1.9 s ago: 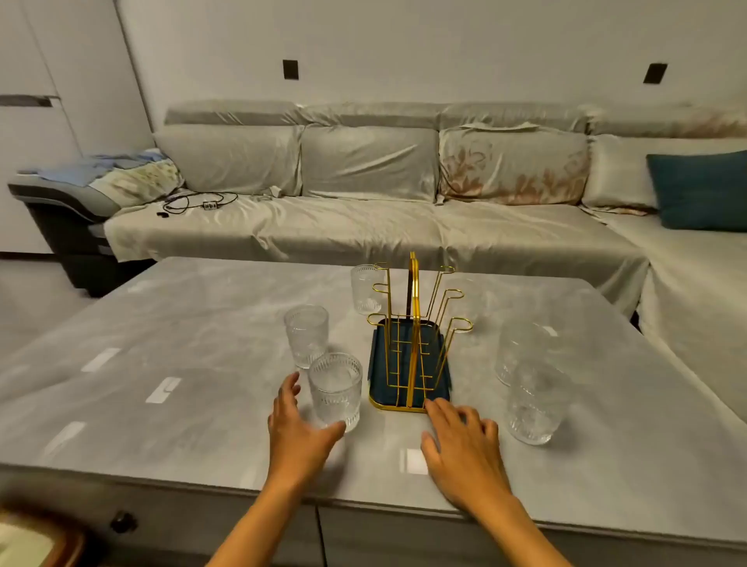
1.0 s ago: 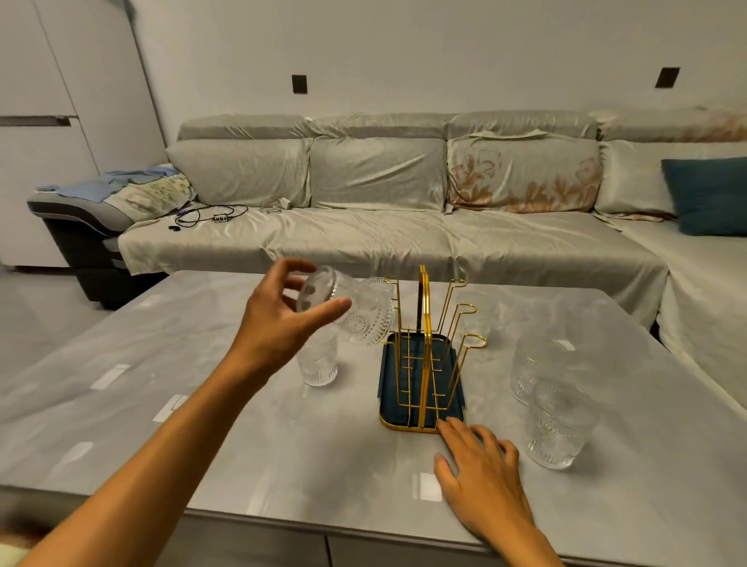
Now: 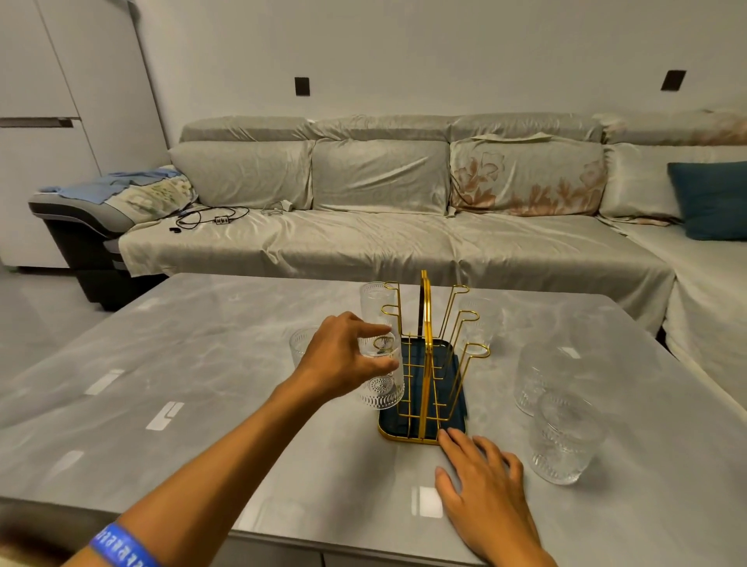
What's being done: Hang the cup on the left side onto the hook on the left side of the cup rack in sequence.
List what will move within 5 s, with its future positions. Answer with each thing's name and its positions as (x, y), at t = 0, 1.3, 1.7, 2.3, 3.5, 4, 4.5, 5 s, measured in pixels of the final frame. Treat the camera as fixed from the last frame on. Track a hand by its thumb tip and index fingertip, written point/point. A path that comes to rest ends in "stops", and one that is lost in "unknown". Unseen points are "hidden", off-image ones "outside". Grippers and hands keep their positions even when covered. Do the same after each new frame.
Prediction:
clear ribbed glass cup: (306, 352) (312, 355) (309, 262) (388, 282) (385, 326) stops
clear ribbed glass cup: (377, 305) (377, 305) (377, 305) (377, 305) (377, 305) (377, 305) (348, 281) (348, 237)
left hand: (397, 359)/(386, 323) (335, 378)/(305, 360) (310, 281)/(285, 251) (399, 272)/(388, 248) (396, 291)/(392, 290) unknown
right hand: (438, 462)/(442, 421) (432, 462)/(436, 419) (431, 461)/(437, 421) (433, 462)/(438, 420) (429, 473)/(431, 432) unknown

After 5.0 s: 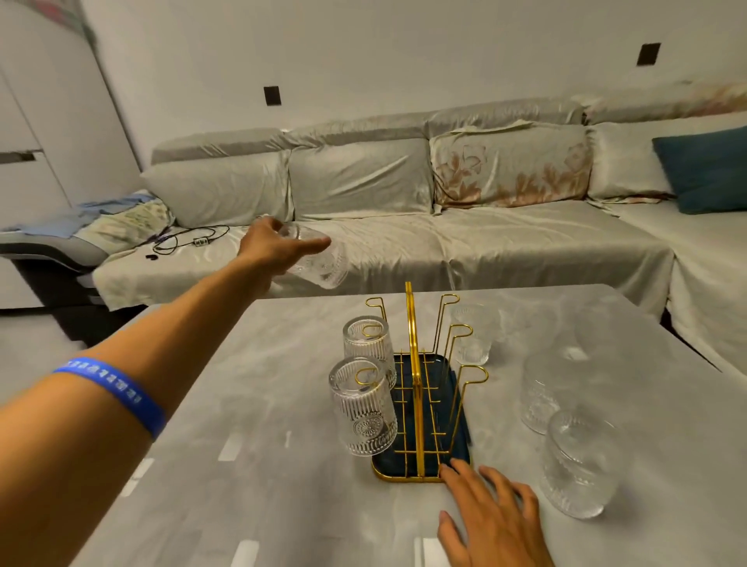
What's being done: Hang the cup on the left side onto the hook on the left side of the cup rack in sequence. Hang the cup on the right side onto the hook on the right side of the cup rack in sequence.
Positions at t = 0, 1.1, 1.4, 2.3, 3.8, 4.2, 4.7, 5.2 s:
clear ribbed glass cup: (315, 257) (369, 308) (368, 312) stops
clear ribbed glass cup: (584, 463) (584, 463) (584, 463) (584, 463) (488, 362) (480, 391) (476, 404) (477, 403)
left hand: (335, 242)/(295, 228) (387, 316)/(373, 287) (387, 321)/(374, 292) (348, 472)/(339, 435) (364, 493)/(341, 437) stops
right hand: (432, 516)/(432, 460) (429, 565)/(441, 505) (428, 565)/(440, 502) (443, 508)/(444, 454) (461, 352)/(485, 314) (454, 382)/(474, 347) (453, 398)/(477, 359) (546, 417)/(610, 384)

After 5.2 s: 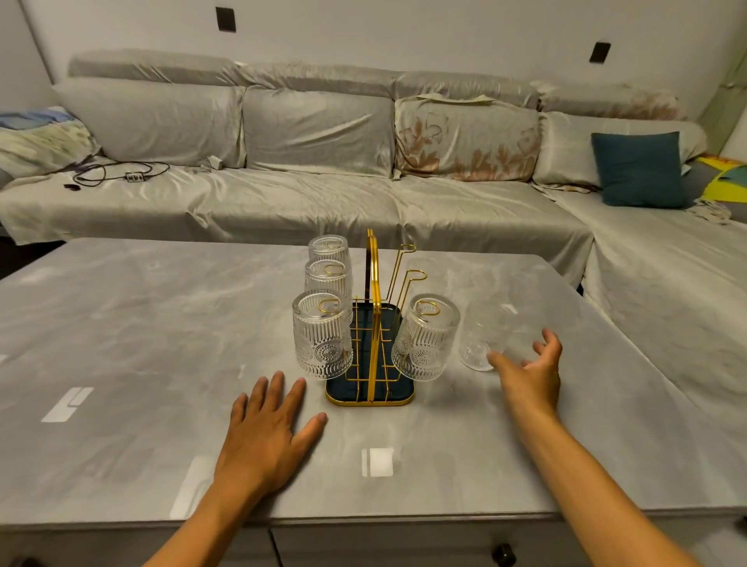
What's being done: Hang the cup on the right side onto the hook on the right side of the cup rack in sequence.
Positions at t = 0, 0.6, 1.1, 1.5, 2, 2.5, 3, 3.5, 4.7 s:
clear ribbed glass cup: (484, 337) (487, 308) (460, 226) (435, 255) (418, 285) (415, 297) stops
left hand: (319, 413)/(298, 369) (319, 411)/(299, 368) (319, 411)/(298, 368) (318, 411)/(299, 368) (318, 411)/(298, 367) (319, 409)/(298, 366) (281, 361)/(273, 343) (280, 360)/(274, 333) (282, 359)/(271, 333)
right hand: (481, 352)/(533, 327) (472, 325)/(502, 303) (452, 218)/(485, 185) (418, 246)/(436, 224) (402, 278)/(413, 254) (404, 290)/(413, 270) (459, 270)/(460, 266) (429, 295)/(431, 283) (394, 235)/(417, 218)

